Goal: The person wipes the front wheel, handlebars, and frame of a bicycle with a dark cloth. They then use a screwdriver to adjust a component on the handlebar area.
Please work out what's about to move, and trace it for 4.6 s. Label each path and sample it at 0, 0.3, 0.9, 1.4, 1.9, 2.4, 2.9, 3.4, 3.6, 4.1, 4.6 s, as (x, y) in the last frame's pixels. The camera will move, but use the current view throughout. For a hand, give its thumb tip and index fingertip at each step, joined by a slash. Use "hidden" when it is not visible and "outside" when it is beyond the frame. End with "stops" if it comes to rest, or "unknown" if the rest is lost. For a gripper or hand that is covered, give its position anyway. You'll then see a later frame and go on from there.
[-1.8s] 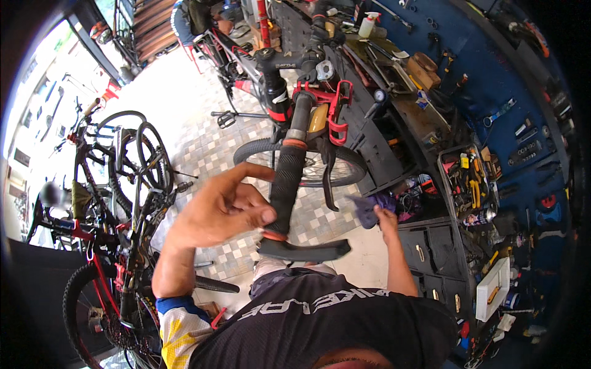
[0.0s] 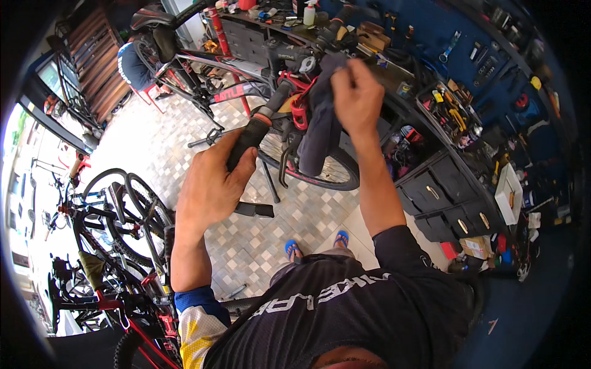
dark cloth: (320, 120) (368, 118) (330, 40) (326, 93) (327, 94) (374, 144) (308, 127) (318, 126) (330, 143) (326, 164) (313, 127)
black and red mountain bike: (249, 88) (246, 81) (235, 85) (227, 87) (231, 88) (250, 87) (254, 86) (259, 86) (258, 82) (256, 85) (252, 87)
left hand: (252, 152)/(246, 137) (254, 143)/(244, 128) (254, 144)/(248, 132) (240, 151)/(237, 137) (243, 151)/(239, 133) (281, 121)/(261, 105) (283, 119)/(269, 110) (286, 122)/(271, 107) (279, 121)/(267, 101) (287, 129)/(274, 103) (284, 135)/(279, 101)
right hand: (342, 71)/(343, 67) (399, 73)/(392, 65) (345, 64)/(333, 44) (281, 106)/(274, 92) (281, 99)/(275, 84) (381, 115)/(379, 99) (311, 153)/(308, 133) (324, 141)/(317, 126) (337, 155)/(330, 138) (340, 142)/(334, 126) (324, 136)/(313, 118)

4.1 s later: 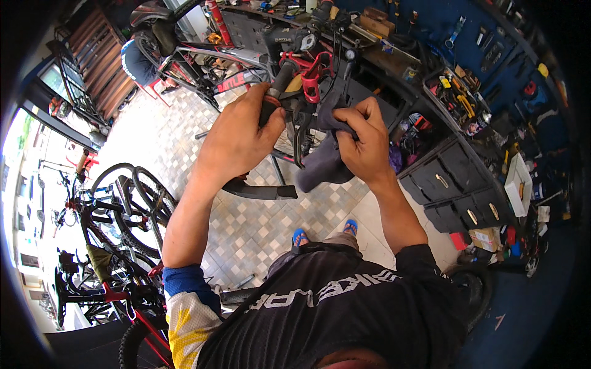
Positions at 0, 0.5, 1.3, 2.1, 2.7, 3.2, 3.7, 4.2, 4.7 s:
dark cloth: (325, 152) (310, 115) (348, 167) (344, 177) (333, 177) (331, 180) (339, 181) (334, 181) (330, 184)
black and red mountain bike: (249, 74) (246, 77) (243, 77) (239, 76) (236, 79) (241, 76) (236, 74) stops
left hand: (282, 117)/(269, 92) (280, 124)/(275, 90) (283, 130)/(268, 87) (220, 122)/(221, 106) (230, 117)/(228, 95) (233, 119)/(229, 95) (250, 130)/(223, 80) (227, 129)/(223, 86) (225, 130)/(226, 119)
right hand: (339, 130)/(333, 113) (322, 124)/(310, 105) (360, 137)/(357, 125) (348, 161)/(344, 155) (338, 161)/(333, 154) (334, 163)/(330, 157) (342, 165)/(338, 159) (339, 164)/(334, 159) (332, 168)/(329, 163)

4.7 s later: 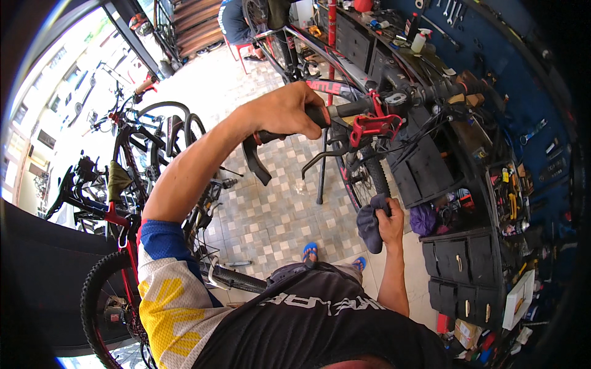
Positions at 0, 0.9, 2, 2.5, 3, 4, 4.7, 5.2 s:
dark cloth: (370, 223) (350, 202) (338, 45) (343, 66) (343, 64) hidden (342, 65) (342, 65)
black and red mountain bike: (345, 89) (327, 84) (333, 66) (349, 74) (350, 76) (369, 112) (354, 82) (352, 79)
left hand: (314, 136)/(317, 124) (376, 152)/(359, 107) (334, 37)/(343, 26) (341, 55)/(355, 48) (340, 55)/(355, 48) unknown
right hand: (380, 210)/(379, 204) (349, 202)/(348, 195) (491, 168)/(497, 177) (414, 158)/(420, 216) (400, 159)/(416, 216) (393, 178)/(431, 219) (397, 188)/(434, 220) (402, 161)/(405, 222)

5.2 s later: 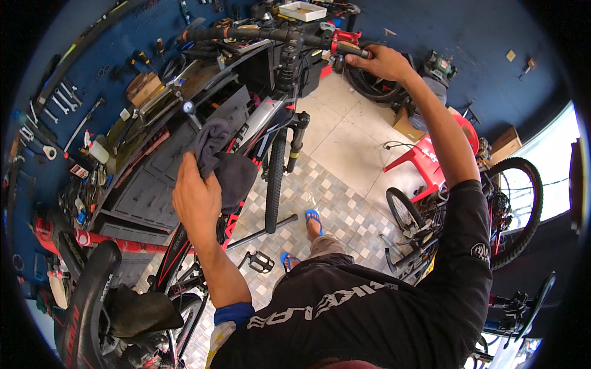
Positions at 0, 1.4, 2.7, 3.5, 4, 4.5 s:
dark cloth: (224, 163) (242, 141) stops
black and red mountain bike: (246, 143) (219, 195) stops
left hand: (209, 171)/(189, 152) (224, 149)/(209, 134) (216, 153)/(200, 137) (219, 151)/(203, 135) stops
right hand: (348, 61)/(369, 62) (365, 50)/(365, 34) (356, 47)/(356, 40) stops

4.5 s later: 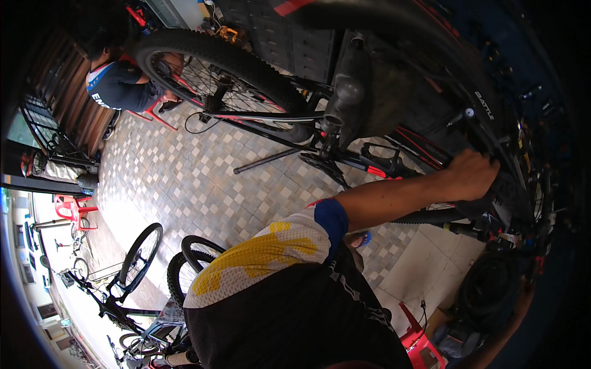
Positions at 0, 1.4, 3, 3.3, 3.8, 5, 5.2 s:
dark cloth: (487, 201) (489, 208) (481, 202) (481, 201) (483, 201) (345, 217) (319, 190)
left hand: (481, 181)/(489, 162) (483, 185)/(490, 170) (479, 180)/(487, 164) (479, 179)/(486, 163) (480, 178)/(486, 165) (345, 198)/(356, 194) (323, 157)/(328, 153)
right hand: (525, 276)/(530, 271) (528, 286)/(531, 283) (532, 269)/(536, 271) (532, 268)/(535, 271) (525, 273)/(531, 267) (535, 268)/(538, 266) (534, 266)/(537, 258)

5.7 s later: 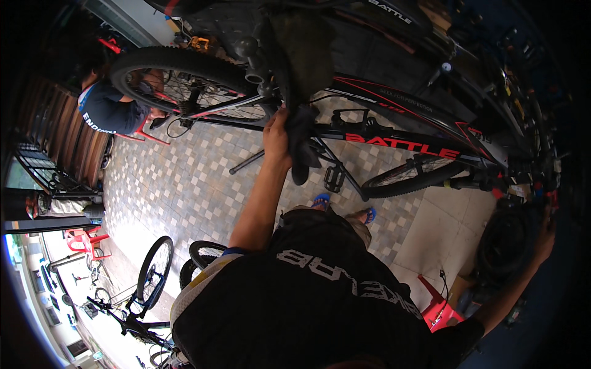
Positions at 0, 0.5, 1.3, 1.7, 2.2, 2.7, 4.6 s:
dark cloth: (302, 140) (296, 138) (314, 177) (359, 181) (394, 186) (399, 198) (368, 141)
left hand: (283, 108)/(294, 106) (268, 99)/(282, 95) (328, 141)/(326, 154) (376, 159)/(365, 164) (414, 171)/(404, 168) (417, 184)/(406, 185) (366, 107)/(368, 106)
right hand: (545, 208)/(551, 213) (547, 204)/(552, 203) (542, 215)/(548, 205) (538, 218)/(545, 214) (544, 223)/(548, 220) (539, 221)/(545, 220) unknown

